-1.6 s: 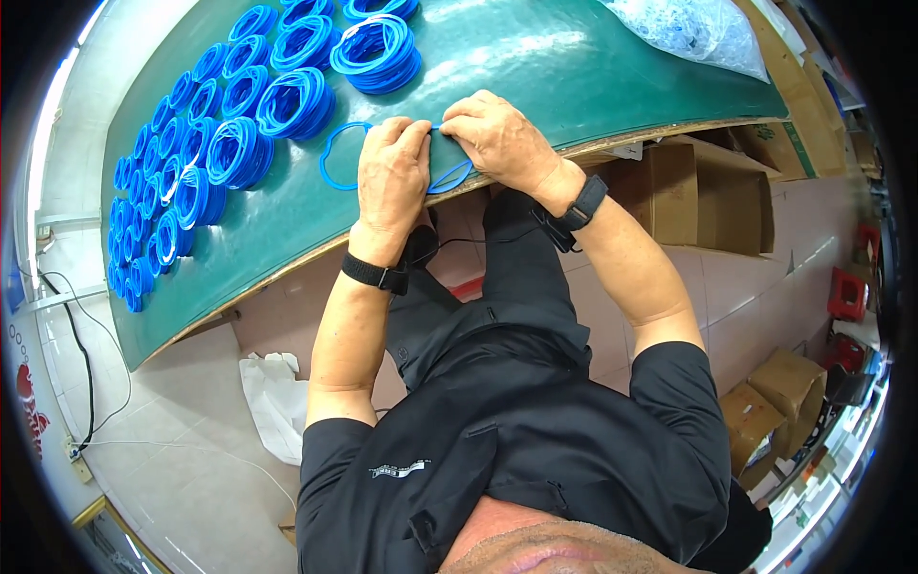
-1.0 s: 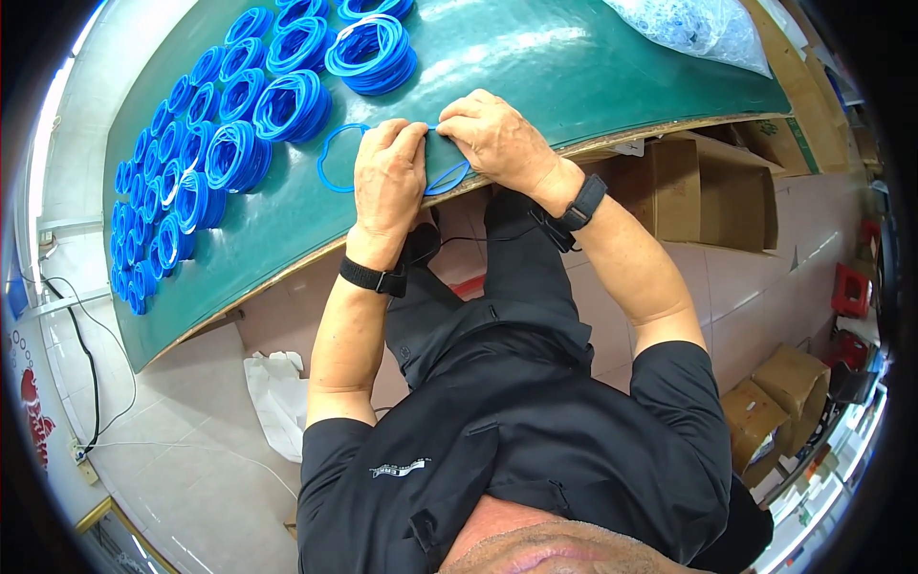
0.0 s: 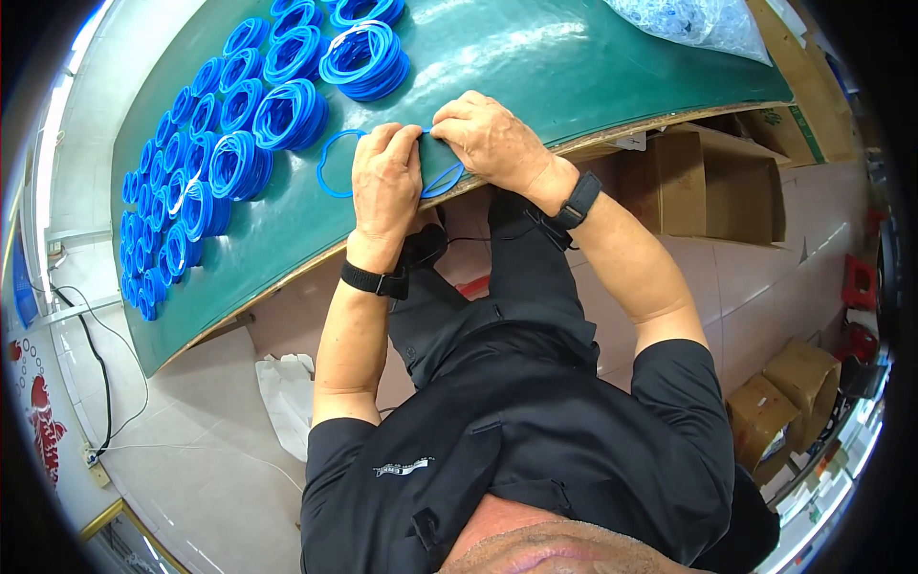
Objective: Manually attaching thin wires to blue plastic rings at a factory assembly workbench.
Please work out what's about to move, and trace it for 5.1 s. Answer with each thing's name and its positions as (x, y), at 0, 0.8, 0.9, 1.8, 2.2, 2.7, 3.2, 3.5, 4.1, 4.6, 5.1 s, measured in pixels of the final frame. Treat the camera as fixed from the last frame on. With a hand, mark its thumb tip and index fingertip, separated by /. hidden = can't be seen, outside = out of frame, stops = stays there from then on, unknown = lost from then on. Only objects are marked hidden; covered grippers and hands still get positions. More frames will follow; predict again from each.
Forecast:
blue plastic ring: (431, 165) (430, 165) (430, 165) (450, 160) (452, 161) (452, 162) (454, 163) (459, 157) (443, 167) stops

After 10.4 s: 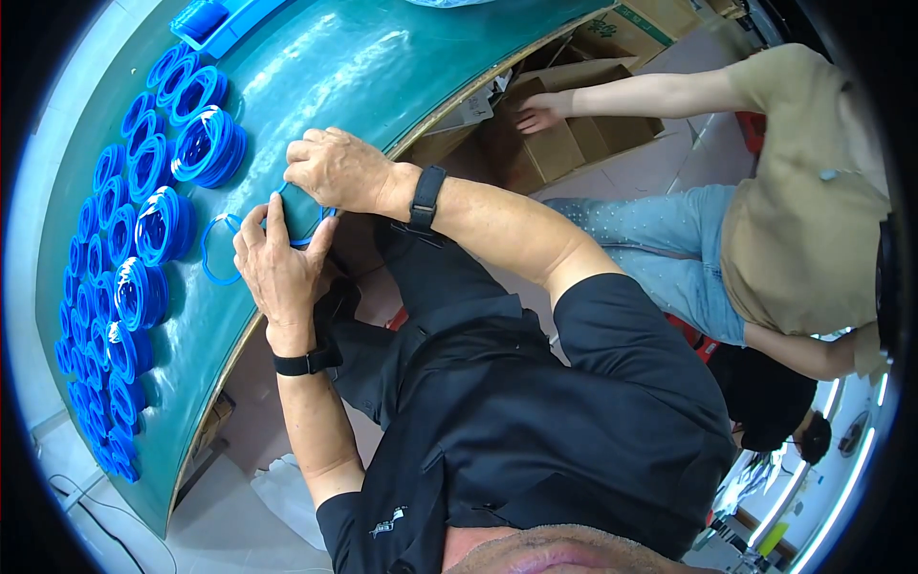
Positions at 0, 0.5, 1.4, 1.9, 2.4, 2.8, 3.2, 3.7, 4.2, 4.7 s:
blue plastic ring: (301, 214) (304, 213) (313, 201) (312, 202) (313, 199) (314, 200) (313, 198) (315, 196) (323, 192) (315, 196)
left hand: (328, 221)/(272, 198) (333, 221)/(277, 196) (346, 215)/(285, 191) stops
right hand: (299, 181)/(298, 182) (303, 181)/(303, 181) (307, 173)/(303, 170) (310, 171)/(305, 169) (312, 168)/(305, 166) (312, 168)/(304, 165) (311, 166)/(307, 163) stops

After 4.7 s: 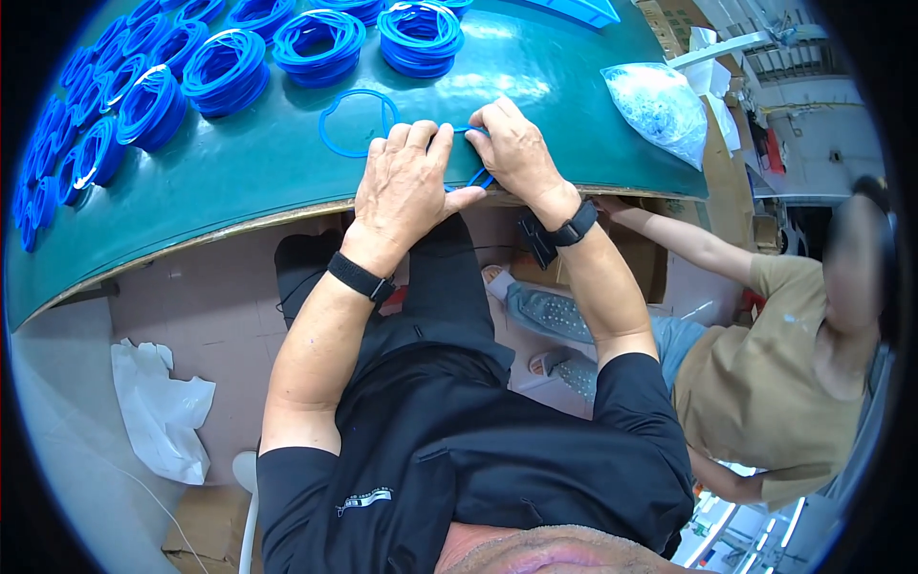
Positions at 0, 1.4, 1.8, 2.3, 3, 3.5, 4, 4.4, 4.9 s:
blue plastic ring: (459, 159) (461, 158) (461, 157) (461, 158) (457, 157) (454, 153) (449, 157) (445, 161) (432, 176)
thin translucent wire: hidden hidden hidden hidden (445, 129) (419, 156) (412, 171) (402, 175) (398, 184)
left hand: (472, 191)/(447, 130) (470, 188)/(443, 121) (471, 190)/(444, 128) (461, 187)/(444, 134) (448, 151)/(440, 140) (417, 133)/(412, 144) (404, 139)/(415, 164) (383, 134)/(410, 169) (376, 131)/(395, 176)
right hand: (473, 133)/(478, 126) (477, 158)/(481, 148) (491, 168)/(495, 165) (464, 195)/(473, 197) (469, 182)/(480, 146) (460, 192)/(475, 160) (452, 197)/(467, 165) (448, 201)/(459, 178) (460, 205)/(456, 192)

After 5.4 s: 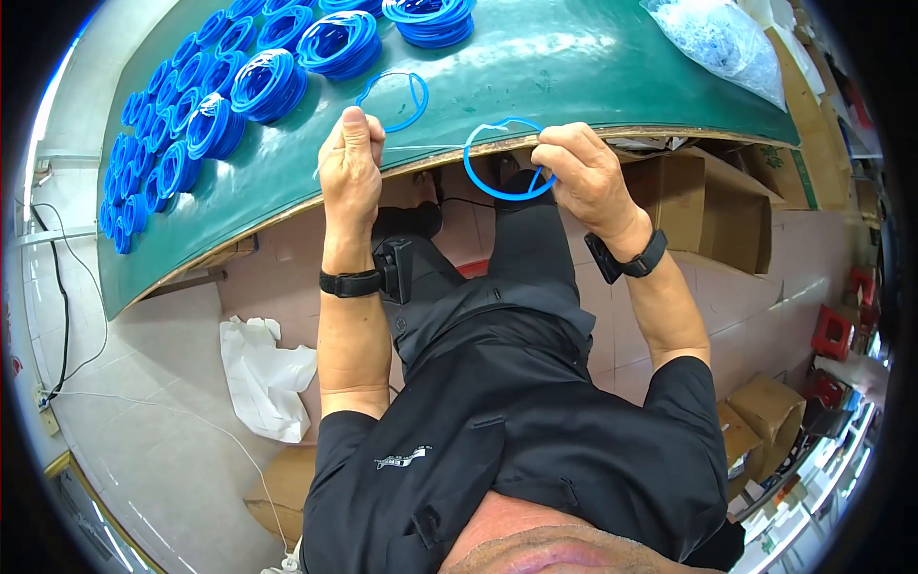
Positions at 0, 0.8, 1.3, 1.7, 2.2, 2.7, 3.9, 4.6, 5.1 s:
blue plastic ring: (511, 158) (488, 132) (401, 94) (399, 96) (411, 134) (422, 141) (415, 148) (167, 198) (156, 189)
blue plastic ring: (392, 102) (392, 102) (396, 95) (394, 98) (402, 131) (414, 140) (407, 147) (167, 195) (156, 187)
thin translucent wire: (409, 148) (315, 160) (322, 181) (334, 166) (339, 212) (320, 265) (383, 206) (211, 244) hidden
left hand: (347, 109)/(382, 135) (257, 145)/(294, 155) (268, 184)/(304, 188) (312, 164)/(334, 172) (305, 219)/(326, 222) (320, 227)/(337, 230) (409, 172)/(424, 171) (168, 218)/(177, 221) (154, 197)/(162, 203)
right hand: (554, 160)/(540, 154) (523, 120)/(506, 112) (436, 107)/(426, 98) (426, 118)/(419, 101) (450, 163)/(439, 140) (467, 158)/(453, 149) (446, 180)/(437, 163) (445, 138)/(434, 113) (449, 146)/(439, 123)

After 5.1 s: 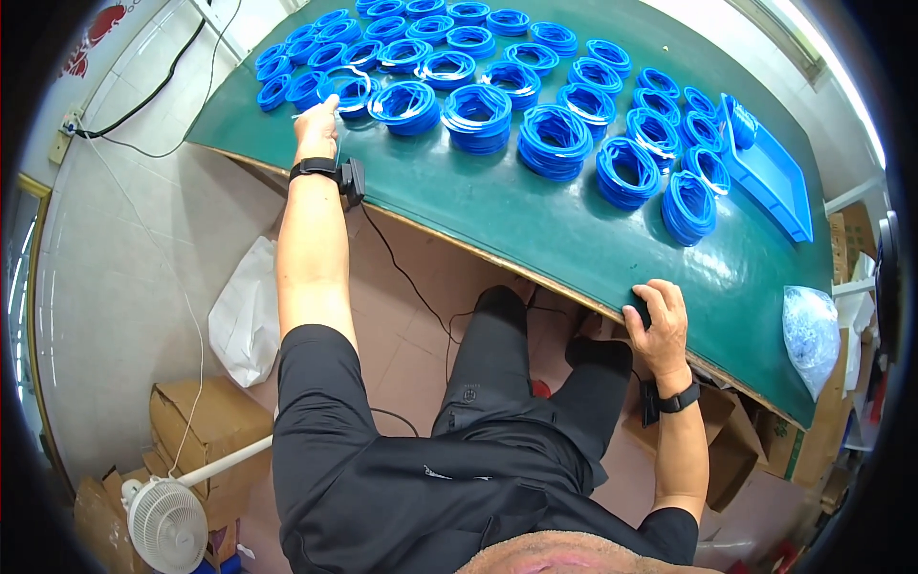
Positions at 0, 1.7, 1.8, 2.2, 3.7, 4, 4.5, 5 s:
left hand: (337, 96)/(337, 107) (598, 267)/(629, 270) (615, 281)/(638, 276) (593, 278)/(602, 263) (593, 278)/(594, 258) (597, 272)/(598, 253) stops
right hand: (629, 309)/(639, 291) (607, 304)/(611, 295) (617, 307)/(624, 299) (755, 313)/(757, 310) (807, 339)/(807, 340) (749, 327)/(749, 325) (744, 317)/(743, 322) (744, 320)/(744, 324)

